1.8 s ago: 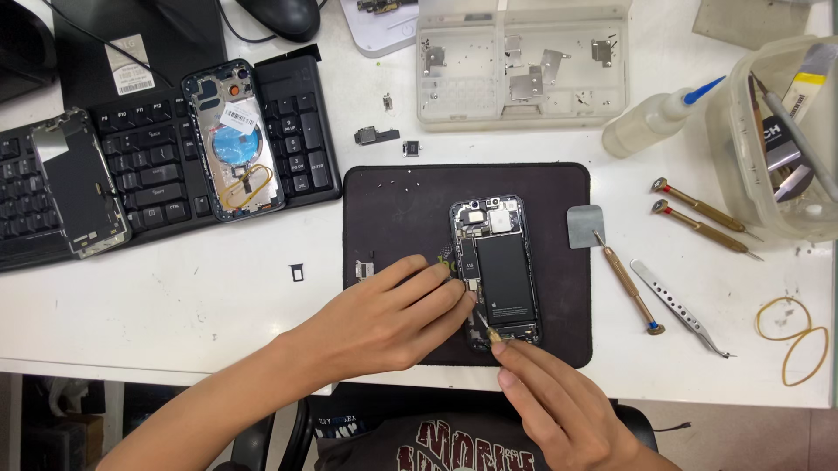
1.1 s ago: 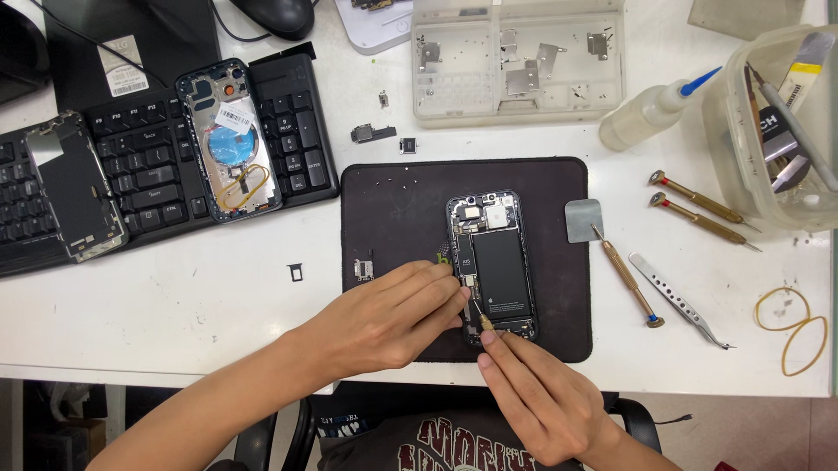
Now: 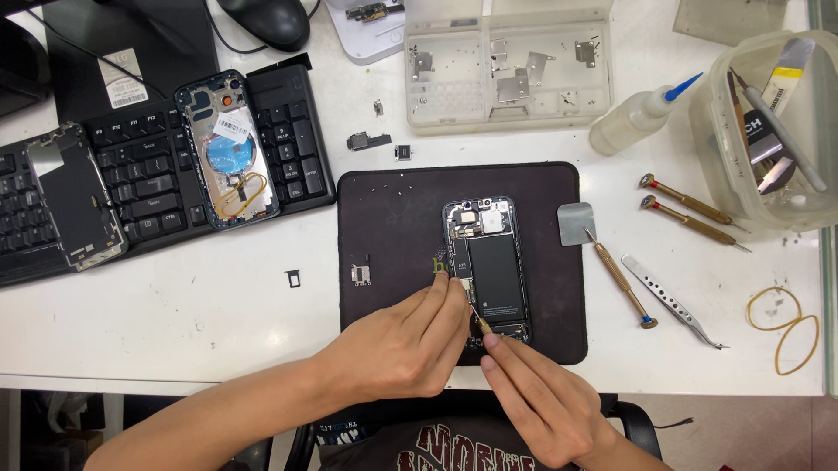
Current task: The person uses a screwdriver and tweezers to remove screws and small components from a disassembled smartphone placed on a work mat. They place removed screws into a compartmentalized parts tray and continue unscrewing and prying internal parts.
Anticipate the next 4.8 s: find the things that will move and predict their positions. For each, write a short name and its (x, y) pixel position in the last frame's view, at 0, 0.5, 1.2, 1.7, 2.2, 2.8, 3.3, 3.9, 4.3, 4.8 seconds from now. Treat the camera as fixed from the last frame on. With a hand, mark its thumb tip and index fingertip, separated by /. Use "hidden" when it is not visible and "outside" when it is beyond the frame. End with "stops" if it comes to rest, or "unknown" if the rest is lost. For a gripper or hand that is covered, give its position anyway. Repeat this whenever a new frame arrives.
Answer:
brass precision screwdriver with dark cap: (487, 331) (491, 331) (488, 330) (491, 328) (653, 364) (490, 215) (482, 223) (487, 224) (486, 225) (479, 231)
left hand: (447, 314)/(454, 292) (448, 309)/(460, 284) (462, 312)/(453, 279) (467, 307)/(449, 281) (447, 305)/(461, 280) (441, 311)/(453, 280) (441, 306)/(450, 279) (445, 302)/(454, 278) (447, 293)/(454, 276) (460, 300)/(450, 277)
right hand: (495, 367)/(492, 349) (514, 366)/(501, 348) (500, 364)/(499, 345) (500, 362)/(499, 344) (636, 352)/(647, 306) (482, 229)/(484, 214) (479, 236)/(480, 215) (484, 239)/(484, 220) (485, 237)/(487, 225) (487, 242)/(487, 227)

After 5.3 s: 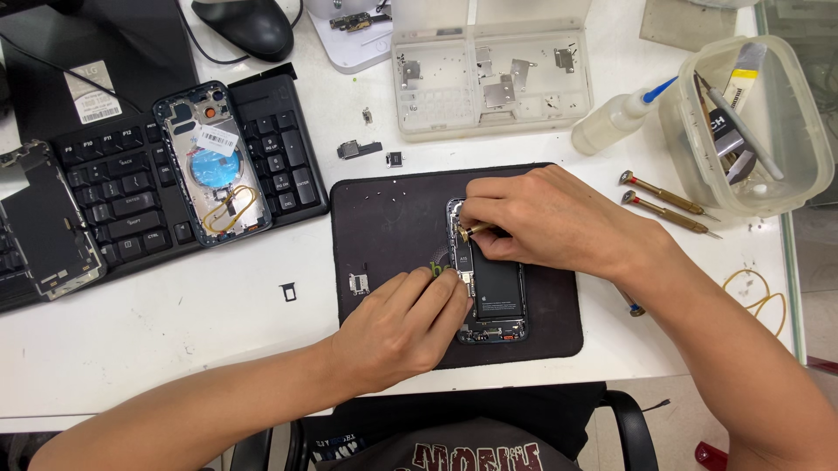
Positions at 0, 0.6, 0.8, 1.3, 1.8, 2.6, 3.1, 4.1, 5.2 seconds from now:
opened smartphone with black battery: (487, 271) (488, 269) (488, 269) (487, 270) (485, 271) (490, 288) (495, 306) stops
brass precision screwdriver with dark cap: (477, 229) (474, 228) (475, 226) (474, 231) (484, 221) (685, 276) (692, 267) stops
curved metal tweezers: (666, 291) (666, 291) (666, 291) (666, 291) (666, 291) (666, 291) (710, 306) (472, 369) (471, 370)
left hand: (462, 302)/(454, 282) (456, 301)/(456, 279) (456, 301)/(456, 281) (462, 303)/(452, 281) (463, 306)/(453, 284) (440, 297)/(498, 252) (464, 371)/(447, 261) (446, 364)/(428, 282) (329, 281)/(317, 282)
right hand: (485, 239)/(485, 231) (486, 240)/(489, 229) (486, 236)/(487, 227) (483, 240)/(475, 226) (483, 233)/(477, 217) (671, 277)/(680, 249) (713, 314)/(733, 319) (486, 370)/(492, 346) (488, 368)/(493, 346)

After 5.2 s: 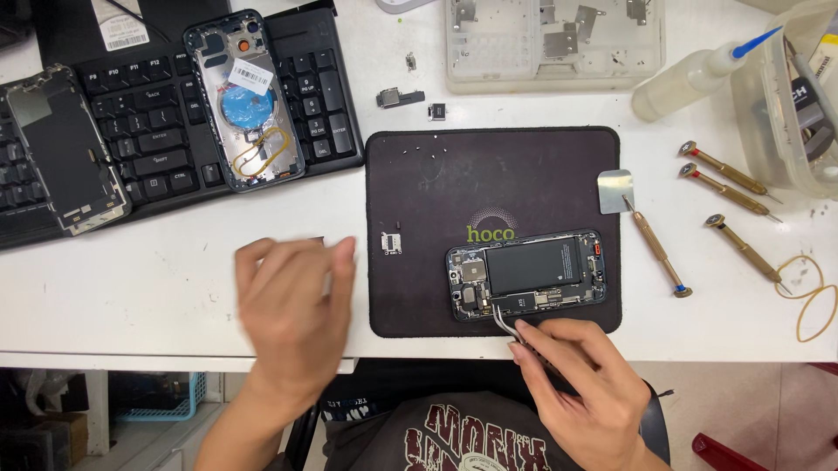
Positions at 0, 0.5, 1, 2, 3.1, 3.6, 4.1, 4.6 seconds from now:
curved metal tweezers: (521, 340) (517, 333) (513, 330) (510, 331) (504, 327) (505, 327) (510, 326) (519, 333)
left hand: (360, 240)/(349, 240) (474, 331)/(469, 237) (473, 333)/(487, 230) stops

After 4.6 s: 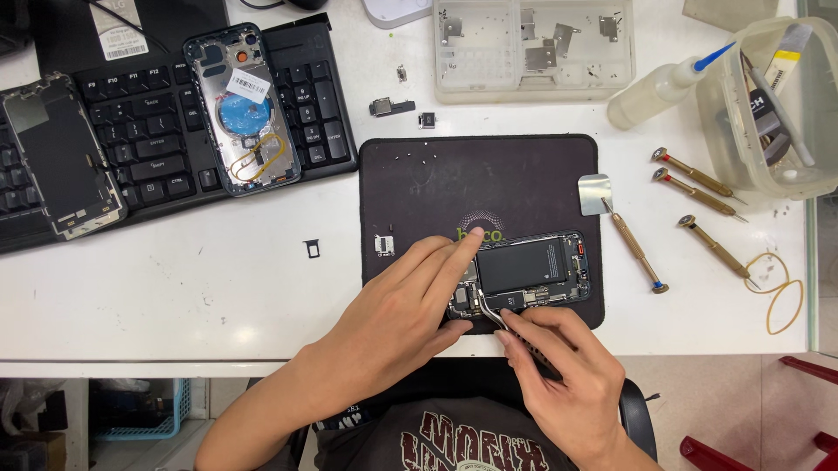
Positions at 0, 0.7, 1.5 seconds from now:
curved metal tweezers: (508, 328) (511, 314) (505, 310)
right hand: (505, 334)/(509, 309) (487, 302)/(495, 290) (484, 299)/(492, 283)

